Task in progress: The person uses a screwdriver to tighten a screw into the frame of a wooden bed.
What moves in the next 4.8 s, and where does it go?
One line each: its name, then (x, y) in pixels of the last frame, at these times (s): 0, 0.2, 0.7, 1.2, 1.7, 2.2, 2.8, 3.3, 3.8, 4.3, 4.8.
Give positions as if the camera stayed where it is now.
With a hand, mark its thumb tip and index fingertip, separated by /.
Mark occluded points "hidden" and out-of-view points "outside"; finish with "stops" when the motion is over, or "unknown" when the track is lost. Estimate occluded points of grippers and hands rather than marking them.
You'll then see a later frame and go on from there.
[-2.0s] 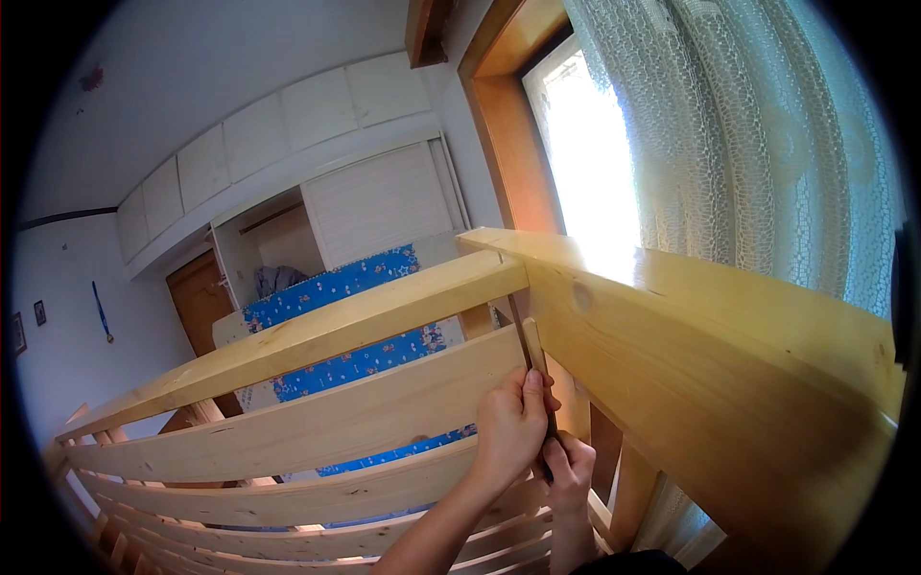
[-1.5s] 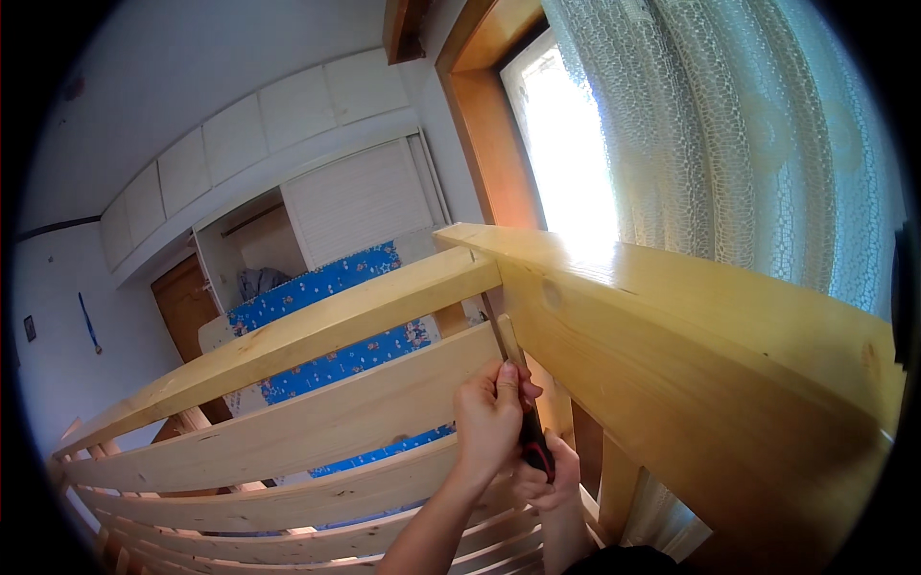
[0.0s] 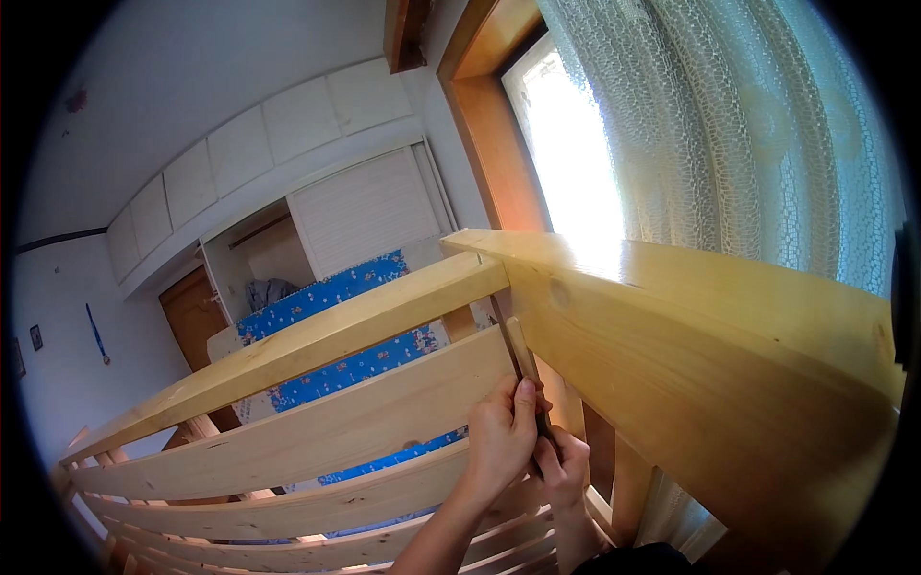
screwdriver with red and black handle: (531, 398) (531, 399) (529, 398) (532, 399) (532, 394) (536, 395) (528, 394) (554, 441) (585, 550) (504, 418) (522, 174)
left hand: (526, 379)/(536, 390) (523, 377)/(535, 392) (522, 377)/(533, 393) (526, 373)/(537, 392) (526, 372)/(536, 384) (524, 370)/(538, 383) (522, 368)/(537, 374) (511, 390)/(509, 393) (434, 352)/(418, 355) (440, 344)/(423, 350) (456, 342)/(438, 342)
right hand: (541, 439)/(528, 435) (543, 440)/(528, 434) (550, 442)/(530, 451) (564, 437)/(533, 441) (535, 444)/(542, 428) (564, 421)/(529, 437) (533, 432)/(535, 436) (549, 474)/(558, 470) outside/(596, 568) (557, 491)/(609, 465) (570, 244)/(629, 234)

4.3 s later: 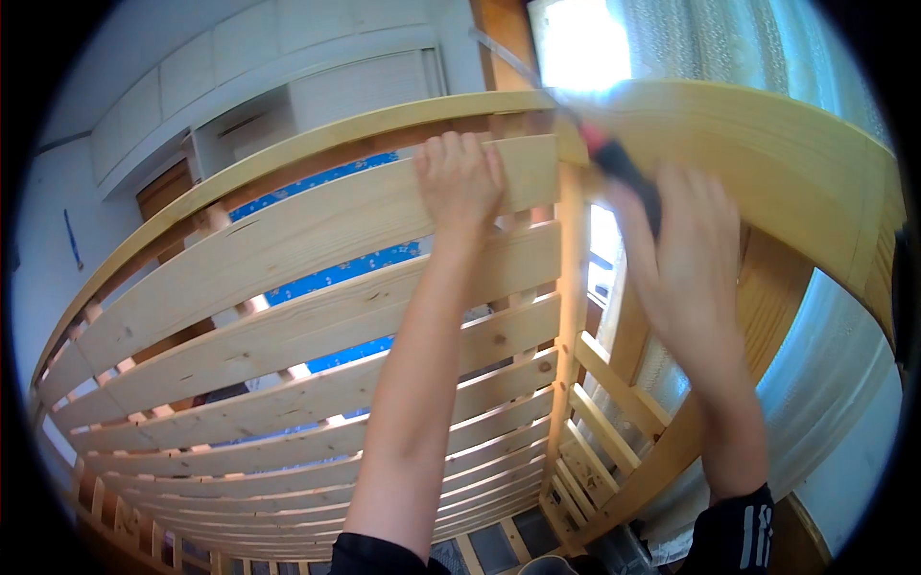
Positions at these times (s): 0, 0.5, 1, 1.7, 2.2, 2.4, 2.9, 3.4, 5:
screwdriver with red and black handle: (589, 134) (597, 26) (563, 81) (318, 172) (349, 159) (347, 163) (351, 163) (320, 166) (337, 173)
left hand: (492, 147)/(475, 152) (505, 149)/(489, 147) (431, 191)/(409, 155) (229, 265)/(190, 255) (231, 262)/(192, 251) (233, 264)/(197, 242) (230, 261)/(202, 233) unknown
right hand: (628, 192)/(656, 191) (624, 63)/(655, 77) (563, 112)/(586, 111) (350, 172)/(381, 156) (366, 167)/(387, 144) (378, 166)/(394, 145) (366, 170)/(389, 148) (344, 176)/(368, 153) (365, 169)/(393, 144)

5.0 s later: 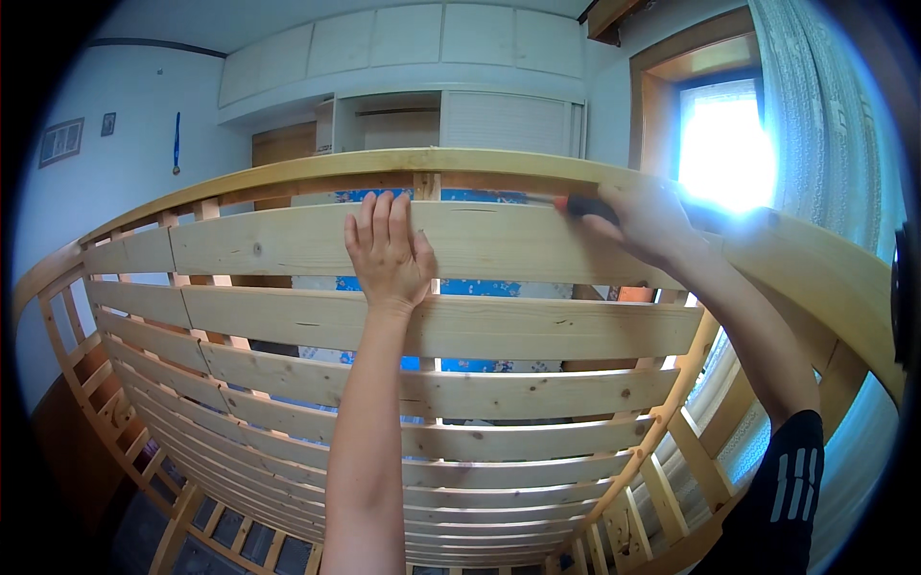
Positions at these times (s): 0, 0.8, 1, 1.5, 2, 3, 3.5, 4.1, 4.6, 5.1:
screwdriver with red and black handle: (561, 203) (550, 204) (534, 200) (542, 212) (541, 217) (612, 198) (679, 222) (699, 237) (714, 242) (697, 228)
left hand: (417, 237)/(403, 197) (417, 237)/(403, 196) (417, 238)/(402, 198) (428, 193)/(408, 191) (460, 188)/(446, 189) (462, 228)/(450, 195) (463, 227)/(452, 192) (452, 227)/(444, 193) stops
right hand: (593, 211)/(613, 199) (581, 208)/(601, 199) (569, 211)/(591, 201) (573, 231)/(585, 218) (572, 238)/(591, 237) (643, 220)/(653, 208) (699, 240)/(711, 234) (717, 253)/(735, 257) (727, 253)/(744, 259) (709, 238)/(727, 241)

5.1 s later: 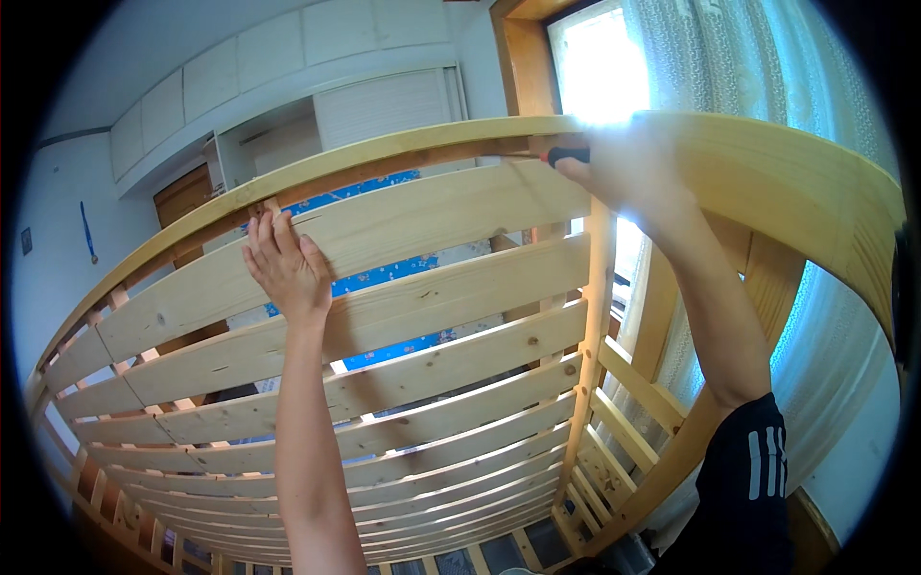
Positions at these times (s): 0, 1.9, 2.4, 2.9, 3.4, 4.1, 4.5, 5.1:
screwdriver with red and black handle: (545, 155) (617, 420) (606, 424) (609, 386) (599, 299) (587, 448) (595, 468) (616, 481)
right hand: (560, 161)/(589, 157) (626, 434)/(612, 452) (618, 433)/(606, 452) (612, 409)/(600, 416) (598, 333)/(592, 326) (586, 470)/(588, 470) (595, 491)/(597, 488) (615, 506)/(617, 503)

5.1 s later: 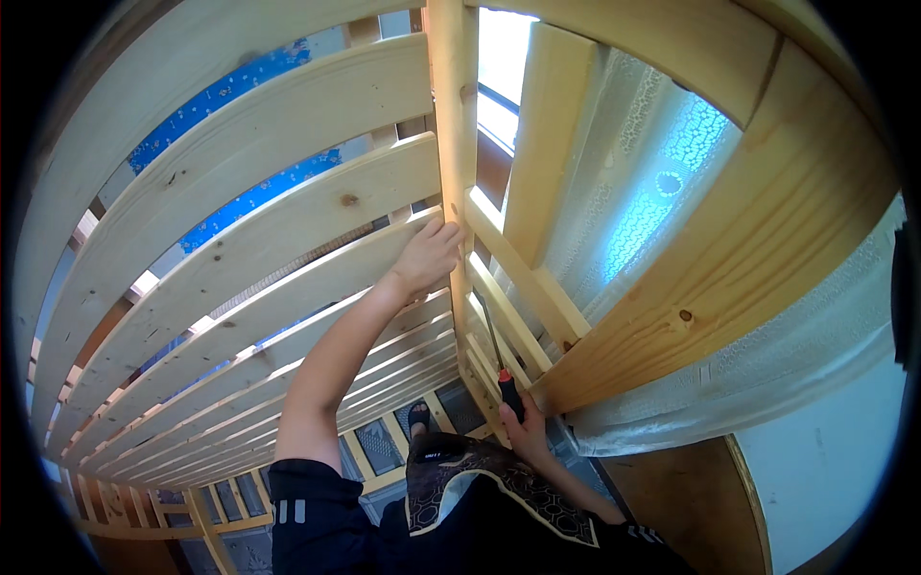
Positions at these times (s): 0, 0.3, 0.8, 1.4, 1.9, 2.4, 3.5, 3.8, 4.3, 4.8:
screwdriver with red and black handle: (504, 372) (512, 377) (503, 381) (522, 403) (615, 433) (764, 399) (833, 396) (841, 448) (820, 481) (819, 505)
left hand: (447, 256)/(444, 250) (465, 276)/(462, 271) (435, 218)/(435, 216) (475, 282)/(468, 287) (567, 451)/(576, 444) (628, 444)/(663, 440) (788, 338)/(807, 333) (857, 364)/(879, 284) unknown
right hand: (502, 406)/(506, 399) (509, 410)/(512, 402) (500, 415)/(503, 406) (516, 431)/(529, 413) (584, 439)/(605, 425) (705, 412)/(744, 402) (769, 423)/(778, 399) (779, 467)/(778, 446) (757, 501)/(761, 473) (749, 467)/(771, 469)

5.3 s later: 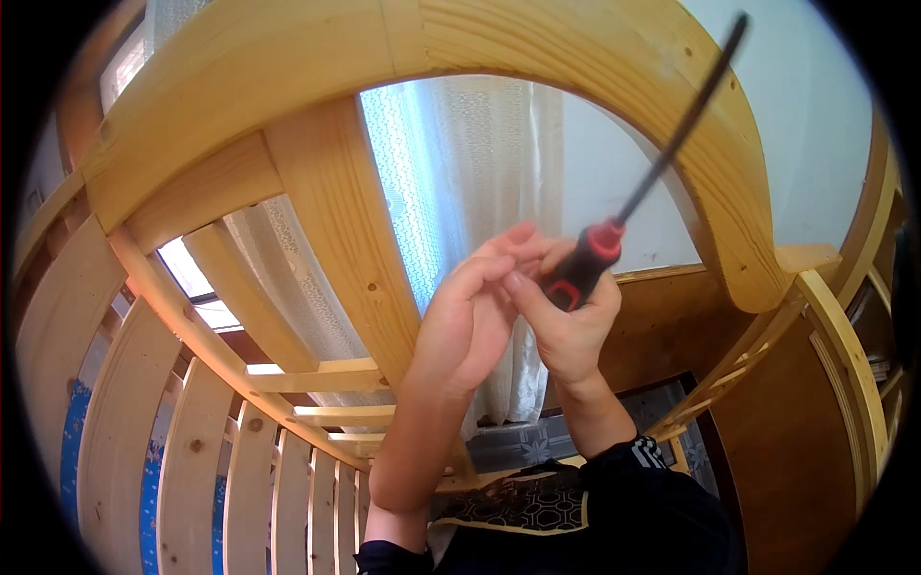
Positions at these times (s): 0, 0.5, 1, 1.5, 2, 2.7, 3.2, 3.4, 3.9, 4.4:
screwdriver with red and black handle: (613, 230) (625, 267) (638, 278) (631, 274) (631, 279) (641, 295) (632, 301) (635, 299) (598, 303) (571, 326)
left hand: (498, 255)/(523, 226) (535, 315)/(555, 289) (558, 318)/(562, 311) (554, 344)/(555, 328) (541, 327)/(532, 326) (548, 302)/(549, 302) (552, 316)/(564, 289) (546, 325)/(561, 302) (292, 186)/(307, 169) (290, 198)/(315, 181)
right hand: (511, 276)/(537, 270) (556, 308)/(572, 290) (571, 324)/(589, 307) (566, 335)/(575, 311) (568, 324)/(575, 312) (574, 328)/(587, 318) (570, 329)/(584, 321) (574, 329)/(586, 322) (537, 328)/(551, 324) (503, 344)/(520, 341)

